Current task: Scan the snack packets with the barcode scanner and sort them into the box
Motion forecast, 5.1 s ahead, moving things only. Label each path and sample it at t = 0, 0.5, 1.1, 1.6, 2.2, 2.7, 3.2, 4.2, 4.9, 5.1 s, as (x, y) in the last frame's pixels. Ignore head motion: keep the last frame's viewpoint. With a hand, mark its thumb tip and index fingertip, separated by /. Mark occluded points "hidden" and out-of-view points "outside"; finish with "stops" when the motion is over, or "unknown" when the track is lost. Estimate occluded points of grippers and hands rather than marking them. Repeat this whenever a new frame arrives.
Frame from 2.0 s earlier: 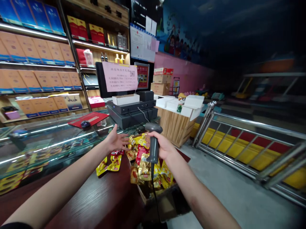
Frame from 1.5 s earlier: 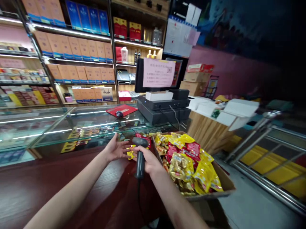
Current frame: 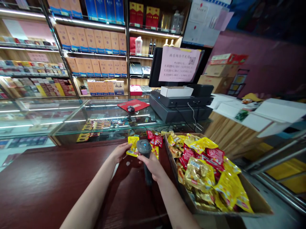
black barcode scanner: (145, 157) (140, 161) (143, 159) (147, 155) (181, 151) (221, 154) (180, 151) (155, 157) (149, 164) (144, 170)
yellow snack packet: (133, 146) (134, 135) (137, 135) (136, 142) (161, 142) (186, 147) stops
yellow snack packet: (155, 151) (155, 151) (155, 151) (155, 151) (155, 151) (155, 151) (155, 151) (148, 153) (137, 149) (137, 143)
left hand: (133, 144)/(134, 144) (133, 136)/(132, 135) (135, 137)/(135, 136) (136, 141)/(135, 141) (152, 124)/(164, 139) (179, 123)/(186, 138) (155, 123)/(164, 136) (148, 150)/(148, 148) (138, 146)/(133, 146) (137, 142)/(133, 142)
right hand: (138, 156)/(138, 154) (133, 160)/(135, 161) (136, 158)/(138, 159) (140, 154)/(142, 150) (174, 141)/(175, 143) (212, 144)/(212, 144) (174, 142)/(172, 140) (148, 152)/(149, 152) (142, 161)/(143, 159) (137, 165)/(138, 167)

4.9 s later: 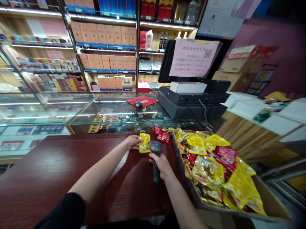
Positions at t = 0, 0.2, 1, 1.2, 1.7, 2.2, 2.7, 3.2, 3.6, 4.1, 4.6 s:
black barcode scanner: (156, 157) (151, 162) (150, 162) (153, 160) (181, 154) (277, 162) (223, 151) (185, 145) (170, 142) (165, 149) (172, 175)
yellow snack packet: (144, 142) (144, 137) (146, 138) (145, 138) (165, 142) (232, 152) (197, 144) stops
flat pale gold snack packet: hidden hidden hidden hidden hidden hidden hidden hidden (180, 130) (163, 133) (142, 147)
red snack packet: (164, 137) (164, 137) (164, 137) (164, 137) (164, 137) (164, 137) (164, 137) hidden hidden hidden (130, 168)
red snack packet: (157, 130) (157, 130) (157, 130) (157, 130) (157, 130) (157, 130) (157, 130) (158, 129) (158, 127) (141, 141) (111, 158)
left hand: (146, 140)/(141, 140) (145, 136)/(141, 136) (146, 136)/(142, 136) (146, 137)/(144, 137) (156, 121)/(167, 137) (217, 118)/(222, 133) (168, 112)/(171, 119) (166, 131)/(170, 126) (171, 134)/(174, 135) (161, 146)/(160, 144) (137, 163)/(141, 156)
right hand: (149, 153)/(150, 152) (144, 157)/(145, 159) (143, 159)/(145, 163) (147, 156)/(148, 156) (174, 142)/(172, 139) (265, 146)/(261, 145) (215, 140)/(212, 137) unknown

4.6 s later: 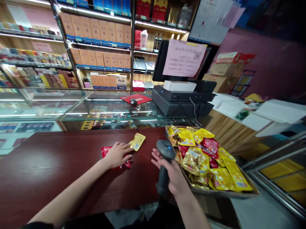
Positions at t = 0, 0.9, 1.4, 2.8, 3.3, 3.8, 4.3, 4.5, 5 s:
black barcode scanner: (164, 163) (155, 154) (154, 152) (165, 149) (195, 144) (248, 156) (233, 152) (198, 150) (142, 148)
flat pale gold snack packet: (137, 141) (145, 132) (146, 136) (152, 136) (177, 134) (219, 146) (206, 155) stops
red snack packet: (107, 151) (115, 161) stops
left hand: (132, 156)/(136, 150) (144, 135)/(144, 132) (146, 134)/(147, 134) (146, 122)/(151, 135) (172, 134)/(173, 134) (206, 127)/(213, 142) (185, 117)/(186, 129) (158, 117)/(162, 127) (124, 143)/(127, 153)
right hand: (159, 160)/(158, 152) (149, 152)/(149, 152) (147, 151)/(147, 148) (159, 140)/(158, 139) (187, 136)/(187, 136) (235, 146)/(235, 145) (222, 143)/(219, 140) (189, 142)/(186, 139) (136, 145)/(137, 145)

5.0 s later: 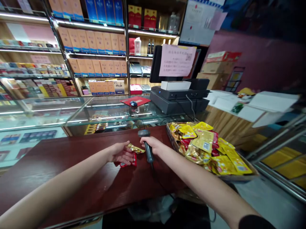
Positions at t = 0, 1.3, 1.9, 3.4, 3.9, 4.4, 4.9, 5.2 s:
black barcode scanner: (147, 144) (157, 144) (155, 145) (183, 153) (211, 132) (201, 125) (168, 140) (145, 149)
crinkled shiny gold snack packet: (136, 149) (142, 141) (143, 136) (158, 145) (183, 131) (176, 131) stops
left hand: (130, 141)/(133, 150) (146, 142)/(144, 136) (146, 133)/(145, 133) (151, 122)/(165, 141) (178, 109)/(187, 126) (171, 108)/(178, 121) (142, 117)/(152, 128) (117, 130)/(128, 136)
right hand: (141, 142)/(142, 142) (151, 144)/(153, 140) (150, 141)/(150, 141) (172, 144)/(168, 142) (200, 125)/(201, 128) (193, 118)/(194, 120) (159, 130)/(158, 131) (139, 143)/(139, 144)

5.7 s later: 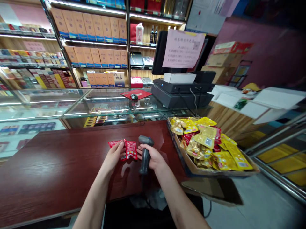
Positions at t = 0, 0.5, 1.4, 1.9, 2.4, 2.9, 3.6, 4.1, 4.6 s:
black barcode scanner: (145, 153) (148, 156) (149, 145) (148, 146) (157, 140) (197, 129) (244, 123) (173, 138) (136, 142)
red snack packet: (130, 150) (136, 157) (140, 123) (142, 121) (143, 126) (170, 125) (202, 124) stops
left hand: (126, 143)/(126, 140) (141, 151)/(136, 145) (144, 122)/(140, 121) (144, 121)/(140, 119) (145, 125)/(143, 123) (162, 104)/(173, 119) (194, 98)/(203, 112) (130, 113)/(139, 122) (112, 139)/(112, 140)
right hand: (141, 145)/(141, 145) (143, 149)/(144, 148) (143, 141)/(144, 145) (143, 144)/(143, 147) (150, 139)/(153, 134) (187, 122)/(186, 120) (234, 115)/(235, 115) (166, 131)/(163, 128) (131, 137)/(133, 138)

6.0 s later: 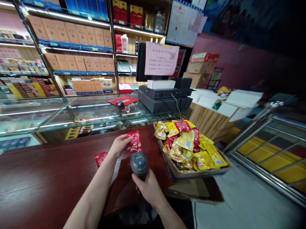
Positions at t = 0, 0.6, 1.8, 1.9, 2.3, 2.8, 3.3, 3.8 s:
black barcode scanner: (141, 173) (139, 172) (229, 151) (231, 149) (227, 145) (168, 149) (117, 158) (119, 159)
red snack packet: (134, 141) (133, 142) (195, 140) (198, 140) (205, 154) stops
left hand: (135, 138)/(133, 138) (133, 138)/(132, 138) (195, 122)/(200, 129) (200, 121)/(203, 127) (189, 118)/(192, 121) (117, 127)/(122, 129) (85, 152)/(90, 152) (104, 156)/(105, 158)
right hand: (133, 175)/(133, 170) (131, 170)/(133, 172) (216, 142)/(214, 139) (218, 140)/(217, 139) (217, 138)/(214, 135) (159, 144)/(156, 137) (110, 155)/(110, 153) (112, 157)/(114, 156)

